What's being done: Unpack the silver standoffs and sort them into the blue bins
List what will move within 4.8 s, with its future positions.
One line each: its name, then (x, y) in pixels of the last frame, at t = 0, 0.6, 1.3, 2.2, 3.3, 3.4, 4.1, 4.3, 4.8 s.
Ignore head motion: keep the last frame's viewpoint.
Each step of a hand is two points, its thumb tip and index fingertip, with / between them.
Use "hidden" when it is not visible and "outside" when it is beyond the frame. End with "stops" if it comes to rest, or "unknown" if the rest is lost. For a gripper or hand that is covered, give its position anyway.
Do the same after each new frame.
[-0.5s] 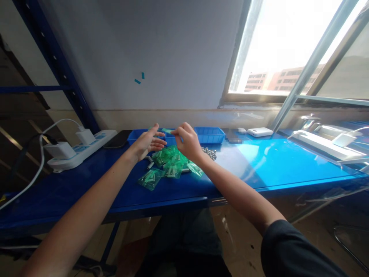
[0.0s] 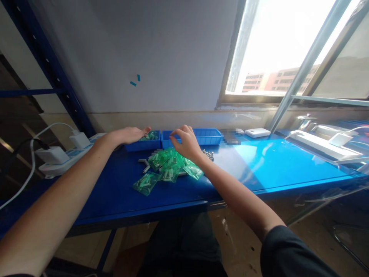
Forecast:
green plastic bag: hidden hidden (167, 149) (144, 126) hidden hidden hidden hidden hidden
green plastic bag: hidden hidden hidden hidden hidden hidden (163, 139) (142, 123) hidden
left hand: (150, 128)/(145, 133) (151, 135)/(150, 135) (144, 133)/(143, 134) (144, 128)/(146, 124) (165, 143)/(165, 138) (159, 136)/(159, 133) (166, 140)/(166, 134) (144, 129)/(146, 124) (169, 145)/(170, 139)
right hand: (171, 136)/(170, 135) (166, 146)/(166, 142) (160, 151)/(163, 145) (161, 146)/(165, 139) (168, 135)/(166, 137) (168, 135)/(166, 133) (169, 138)/(168, 126) (164, 146)/(165, 136) (168, 144)/(166, 139)

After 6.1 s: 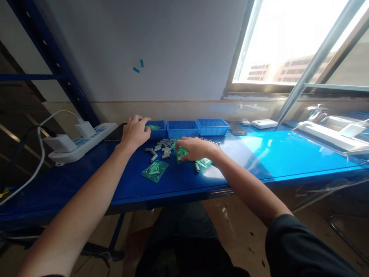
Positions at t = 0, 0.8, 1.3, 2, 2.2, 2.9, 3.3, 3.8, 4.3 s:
green plastic bag: (182, 152) (182, 142) (151, 125) hidden hidden hidden hidden hidden hidden
green plastic bag: hidden hidden (193, 153) (186, 132) (177, 137) (152, 127) hidden hidden hidden
green plastic bag: (155, 171) (155, 171) (155, 171) (155, 171) (155, 171) (155, 171) (157, 177) (158, 175) (168, 128)
left hand: (150, 128)/(151, 120) (164, 135)/(165, 124) (143, 126)/(145, 122) (160, 129)/(160, 125) (178, 132)/(178, 126) (147, 129)/(148, 126) (156, 124)/(158, 122) (169, 135)/(171, 134) (172, 131)/(173, 131)
right hand: (183, 160)/(176, 151) (180, 140)/(178, 138) (184, 144)/(184, 135) (188, 124)/(184, 123) (179, 126)/(175, 126) (155, 179)/(150, 158) (160, 169)/(149, 169) (157, 184)/(148, 175) (171, 123)/(169, 119)

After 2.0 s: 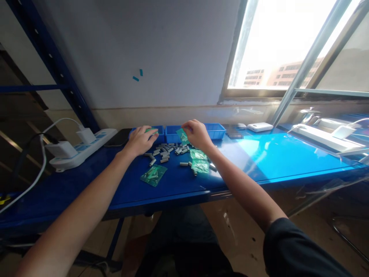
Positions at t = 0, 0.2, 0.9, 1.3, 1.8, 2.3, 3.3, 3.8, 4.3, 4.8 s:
green plastic bag: (183, 136) (175, 141) (150, 132) hidden hidden hidden hidden hidden hidden hidden
green plastic bag: (153, 175) (153, 175) (153, 175) (155, 180) (156, 179) (166, 133) (152, 130) hidden hidden hidden
green plastic bag: (198, 155) (198, 155) (198, 155) (198, 155) (198, 155) (198, 155) (198, 154) (178, 133) (149, 131) hidden
left hand: (158, 134)/(158, 130) (175, 137)/(176, 131) (146, 134)/(147, 131) (154, 129)/(157, 128) (167, 139)/(169, 138) (169, 136)/(170, 136) (146, 132)/(148, 133) (177, 139)/(176, 136) (135, 136)/(142, 133) (145, 136)/(149, 135)
right hand: (185, 129)/(181, 128) (176, 131)/(172, 131) (153, 183)/(149, 163) (158, 173)/(148, 174) (155, 187)/(147, 179) (169, 128)/(166, 125) (193, 157)/(188, 148) (183, 129)/(184, 129) (177, 140)/(177, 138) (198, 171)/(187, 158)

